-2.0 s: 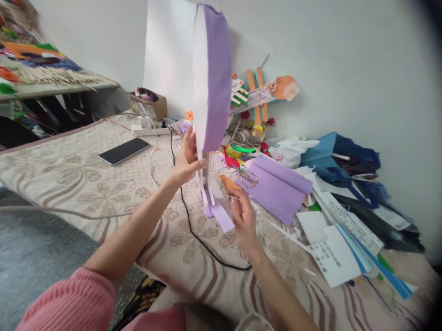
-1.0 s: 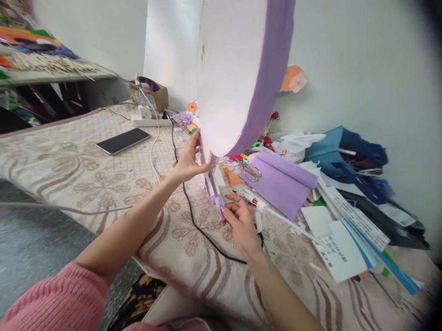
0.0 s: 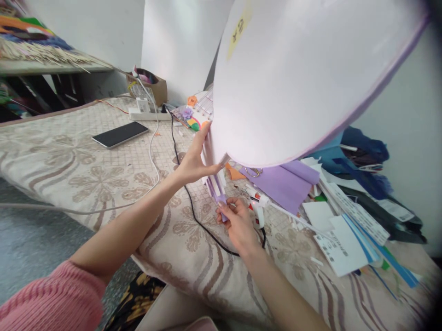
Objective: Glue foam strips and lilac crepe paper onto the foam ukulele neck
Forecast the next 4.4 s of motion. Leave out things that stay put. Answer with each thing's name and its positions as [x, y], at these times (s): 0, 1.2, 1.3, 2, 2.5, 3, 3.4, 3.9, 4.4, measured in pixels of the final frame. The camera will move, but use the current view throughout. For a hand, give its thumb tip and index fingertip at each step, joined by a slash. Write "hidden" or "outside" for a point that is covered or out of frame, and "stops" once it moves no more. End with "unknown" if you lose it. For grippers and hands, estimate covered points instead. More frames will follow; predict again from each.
white and lilac foam ukulele: [269, 110] [283, 124] [284, 126] [279, 122] [277, 119] [270, 113] [253, 100] [235, 102] [229, 106]
lilac crepe paper strip: [223, 209] [224, 210] [224, 211] [220, 198] [217, 190] [217, 189] [217, 186] [221, 185] [230, 177]
left hand: [221, 169]/[211, 123] [225, 175]/[218, 128] [226, 176]/[219, 127] [226, 174]/[218, 125] [224, 171]/[216, 122] [224, 169]/[215, 121] [224, 162]/[205, 115] [222, 152]/[200, 113] [225, 149]/[205, 117]
right hand: [219, 202]/[227, 204] [227, 201]/[231, 201] [226, 200]/[229, 202] [223, 203]/[221, 196] [220, 186]/[221, 188] [219, 184]/[225, 183] [222, 182]/[219, 184] [220, 190]/[212, 178] [222, 189]/[229, 160]

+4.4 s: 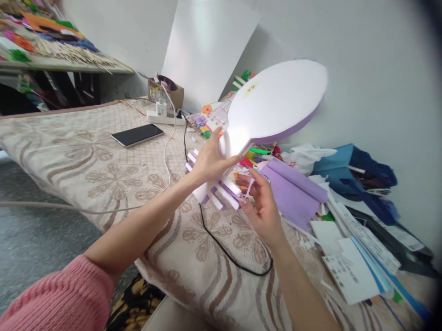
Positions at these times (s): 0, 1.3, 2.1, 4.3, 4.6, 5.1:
white and lilac foam ukulele: [252, 120] hidden [241, 108] hidden [223, 96] [215, 95]
lilac crepe paper strip: [249, 188] [261, 184] [252, 179] hidden [260, 171] [260, 168]
white foam strip: hidden hidden hidden [258, 191] [277, 182] [275, 206]
right hand: [240, 200]/[249, 171] [249, 201]/[245, 183] [237, 195]/[235, 190] [252, 198]/[249, 190] [271, 182]/[260, 181] [259, 207]/[246, 204]

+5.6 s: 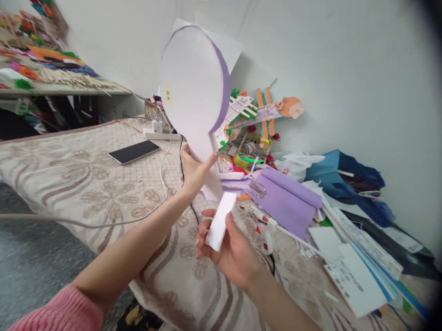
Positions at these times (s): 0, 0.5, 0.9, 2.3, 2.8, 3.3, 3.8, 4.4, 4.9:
white and lilac foam ukulele: [201, 112] [196, 110] [193, 109] hidden [233, 136] [236, 139] [236, 141] [238, 145] [238, 147]
lilac crepe paper strip: [252, 173] [251, 167] [251, 167] hidden [247, 184] [251, 190] [254, 199] [258, 196] [260, 191]
white foam strip: [220, 221] [218, 202] [218, 199] [213, 235] [209, 235] [213, 235] stops
right hand: [227, 211]/[206, 217] [223, 190]/[205, 202] [222, 190]/[205, 198] [216, 244]/[218, 224] [219, 251]/[210, 229] [268, 210]/[272, 207] [248, 199]/[250, 200] [247, 199]/[248, 199] [249, 194]/[252, 194]

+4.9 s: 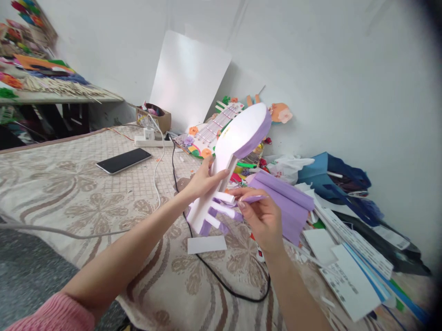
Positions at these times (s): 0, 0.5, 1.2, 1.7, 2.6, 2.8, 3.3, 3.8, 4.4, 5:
white and lilac foam ukulele: [229, 154] [226, 151] [232, 153] [231, 152] [233, 150] [233, 149] [234, 150] [237, 151] [239, 153] [243, 159]
lilac crepe paper strip: [249, 200] [254, 203] [258, 202] [257, 199] [257, 195] [256, 195] [257, 191] [257, 190] [254, 195] [251, 210]
left hand: [228, 170]/[214, 156] [225, 168]/[212, 154] [230, 185]/[241, 189] [224, 194]/[239, 185] [222, 197]/[229, 192] [222, 196]/[226, 189] [219, 203]/[227, 195] [221, 198]/[229, 193] [222, 194]/[229, 194] [221, 196]/[229, 200]
right hand: [239, 203]/[241, 203] [234, 215]/[243, 196] [237, 209]/[243, 192] [248, 213]/[243, 186] [244, 197]/[246, 197] [243, 198]/[245, 196] [244, 195]/[248, 193] [246, 191]/[247, 190] [246, 196]/[247, 194] [249, 215]/[250, 209]

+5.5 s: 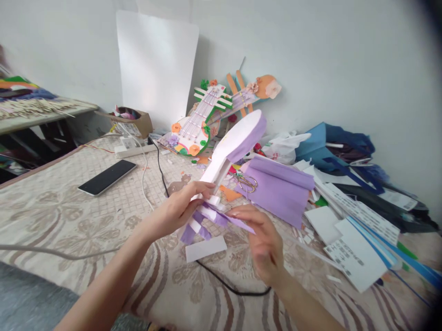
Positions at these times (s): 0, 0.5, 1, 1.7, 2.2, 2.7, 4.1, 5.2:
white and lilac foam ukulele: [224, 159] [222, 158] [217, 159] [222, 152] [215, 149] [218, 148] stops
lilac crepe paper strip: [238, 222] [238, 225] [240, 231] [247, 234] [248, 232] [254, 232] [252, 239] [255, 233]
left hand: [200, 200]/[210, 200] [198, 205]/[209, 205] [195, 205]/[203, 192] [215, 192]/[219, 187] [210, 195]/[222, 195] [215, 196]/[218, 200] [226, 223]/[225, 205] [221, 209]/[224, 204]
right hand: [258, 244]/[237, 218] [221, 181]/[217, 181] [211, 182]/[209, 177] [218, 179]/[212, 172] unknown

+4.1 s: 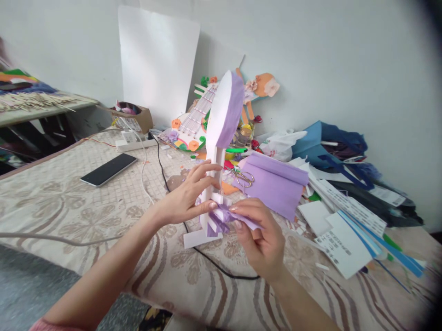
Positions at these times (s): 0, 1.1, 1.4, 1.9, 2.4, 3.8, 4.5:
lilac crepe paper strip: [244, 220] [247, 216] [243, 213] [248, 212] stops
left hand: [221, 207]/[221, 193] [216, 196]/[220, 193] stops
right hand: [238, 224]/[232, 214] [242, 220]/[237, 210] [238, 216]/[232, 210] [247, 216]/[240, 213] [245, 212]/[237, 212] [247, 212]/[240, 209] [243, 215]/[241, 207]

